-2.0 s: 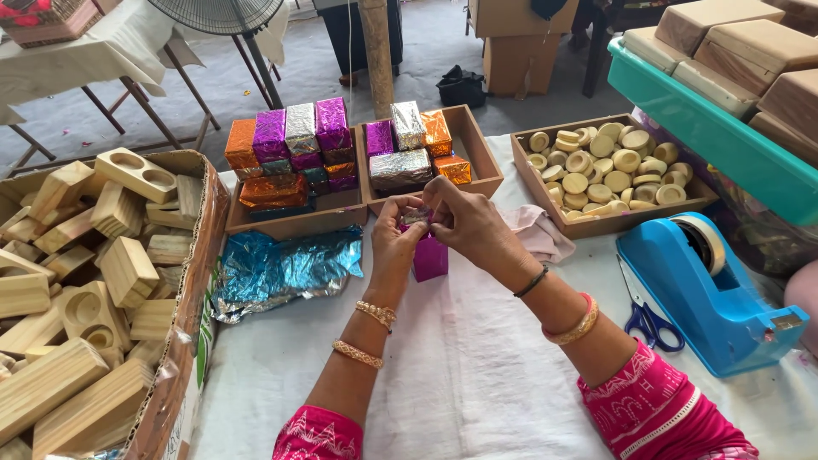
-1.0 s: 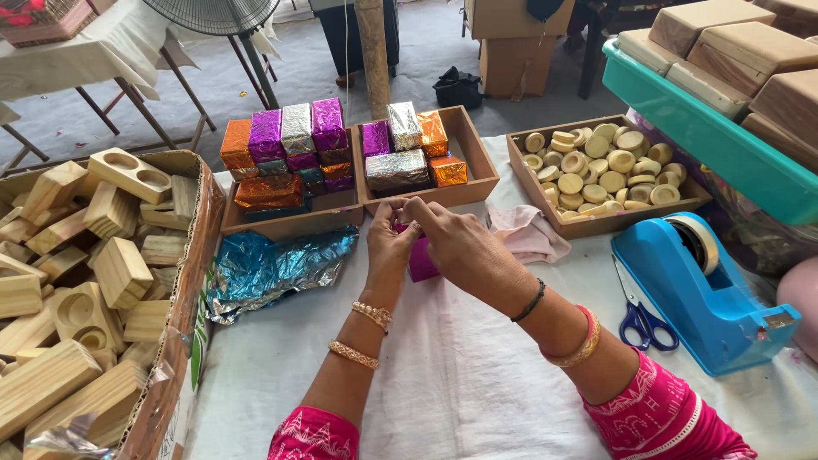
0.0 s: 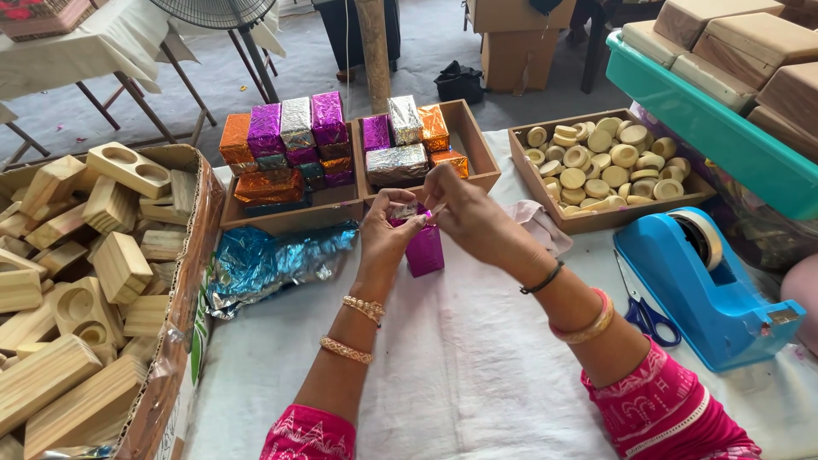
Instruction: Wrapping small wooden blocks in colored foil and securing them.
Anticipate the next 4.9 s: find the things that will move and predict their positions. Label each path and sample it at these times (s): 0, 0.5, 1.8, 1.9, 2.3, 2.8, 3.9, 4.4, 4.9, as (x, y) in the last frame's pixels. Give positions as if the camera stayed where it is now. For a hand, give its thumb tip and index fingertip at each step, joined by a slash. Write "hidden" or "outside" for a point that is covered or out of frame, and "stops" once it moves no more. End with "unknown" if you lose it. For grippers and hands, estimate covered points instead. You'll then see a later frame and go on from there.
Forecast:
left hand: (430, 219)/(416, 199) (423, 221)/(417, 199) (411, 220)/(401, 223) (410, 220)/(401, 222) (412, 222)/(406, 218) (412, 228)/(412, 221) (414, 233)/(427, 222) (407, 219)/(404, 208) (410, 215)/(390, 185)
right hand: (433, 210)/(434, 191) (426, 222)/(436, 208) (429, 221)/(408, 213) (425, 220)/(408, 211) (425, 220)/(411, 210) (423, 212)/(430, 193) (431, 207)/(418, 191) (423, 212)/(415, 201) (424, 210)/(420, 204)

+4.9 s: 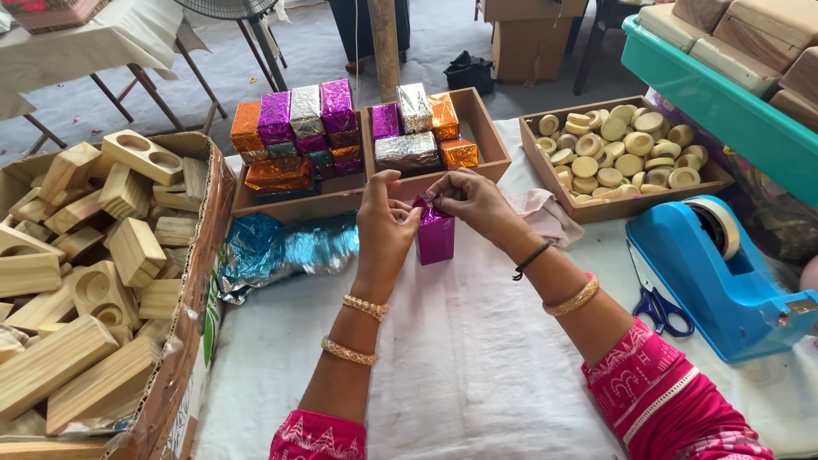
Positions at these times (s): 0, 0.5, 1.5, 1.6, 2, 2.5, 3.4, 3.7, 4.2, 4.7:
left hand: (421, 206)/(400, 175) (425, 208)/(426, 200) (426, 209)/(424, 198) (426, 209)/(422, 195) (427, 210)/(423, 188) (426, 212)/(431, 202) (428, 216)/(435, 199) (427, 219)/(440, 199) (427, 234)/(437, 207) (431, 234)/(439, 207)
right hand: (435, 202)/(431, 195) (437, 203)/(434, 198) (451, 195)/(451, 187) (450, 205)/(452, 192) (443, 212)/(431, 181) (441, 211)/(445, 203) (440, 212)/(444, 206) (447, 217)/(445, 210) (453, 192)/(450, 189) (457, 204)/(451, 201)

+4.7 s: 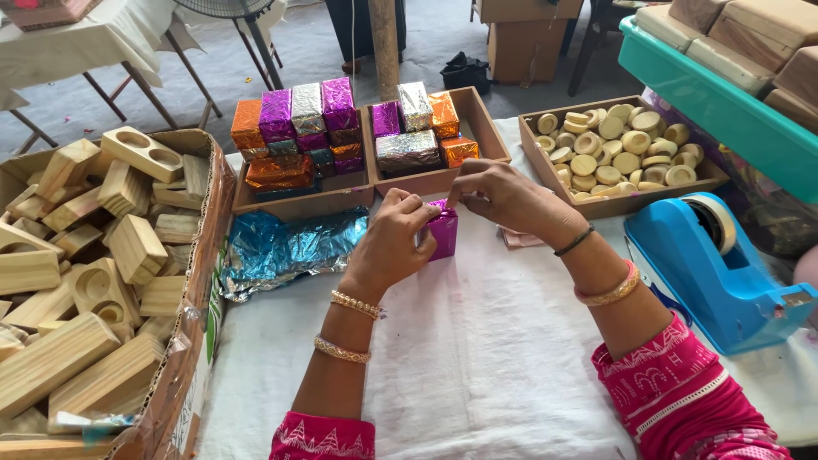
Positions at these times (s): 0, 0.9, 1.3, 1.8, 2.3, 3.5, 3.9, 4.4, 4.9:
right hand: (457, 206)/(451, 203) (779, 268)/(781, 268) (783, 266)/(782, 265) (801, 295)/(815, 288) (771, 349)/(765, 348) (445, 204)/(451, 205) (443, 207)/(456, 195) (453, 207)/(450, 202) (454, 208)/(447, 204)

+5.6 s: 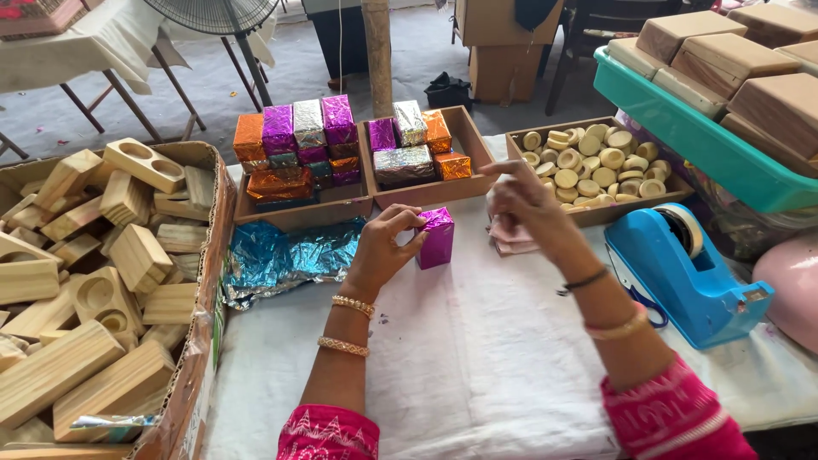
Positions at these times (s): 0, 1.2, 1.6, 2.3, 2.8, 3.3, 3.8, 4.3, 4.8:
purple foil-wrapped block: (435, 238) (433, 240) (432, 239) (435, 239) (434, 242) (432, 241) (432, 239) (433, 234) (431, 207)
left hand: (427, 233)/(425, 223) (427, 235)/(423, 226) (426, 235)/(422, 224) (429, 234)/(424, 219) (428, 234)/(425, 214) (428, 236)/(420, 222) (428, 234)/(425, 218) (435, 239)/(414, 196) (431, 235)/(444, 219)
right hand: (497, 190)/(485, 177) (752, 271)/(750, 270) (769, 296)/(785, 293) (662, 323)/(663, 318) (430, 216)/(438, 216) (422, 221)/(427, 206) (434, 227)/(432, 199) (456, 198)/(453, 194) (455, 195)/(441, 199)

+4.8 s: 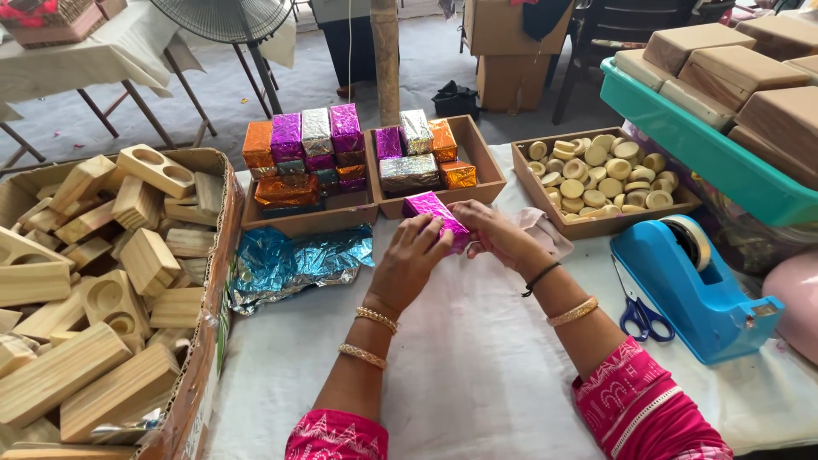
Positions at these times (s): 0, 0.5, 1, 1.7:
purple foil-wrapped block: (437, 220) (427, 220) (433, 230) (430, 236)
left hand: (436, 248)/(449, 232) (428, 232)/(407, 192) (433, 231)/(403, 197) (427, 234)/(415, 216)
right hand: (461, 207)/(447, 211) (449, 239)/(446, 197) (454, 244)/(446, 216) (445, 248)/(439, 221)

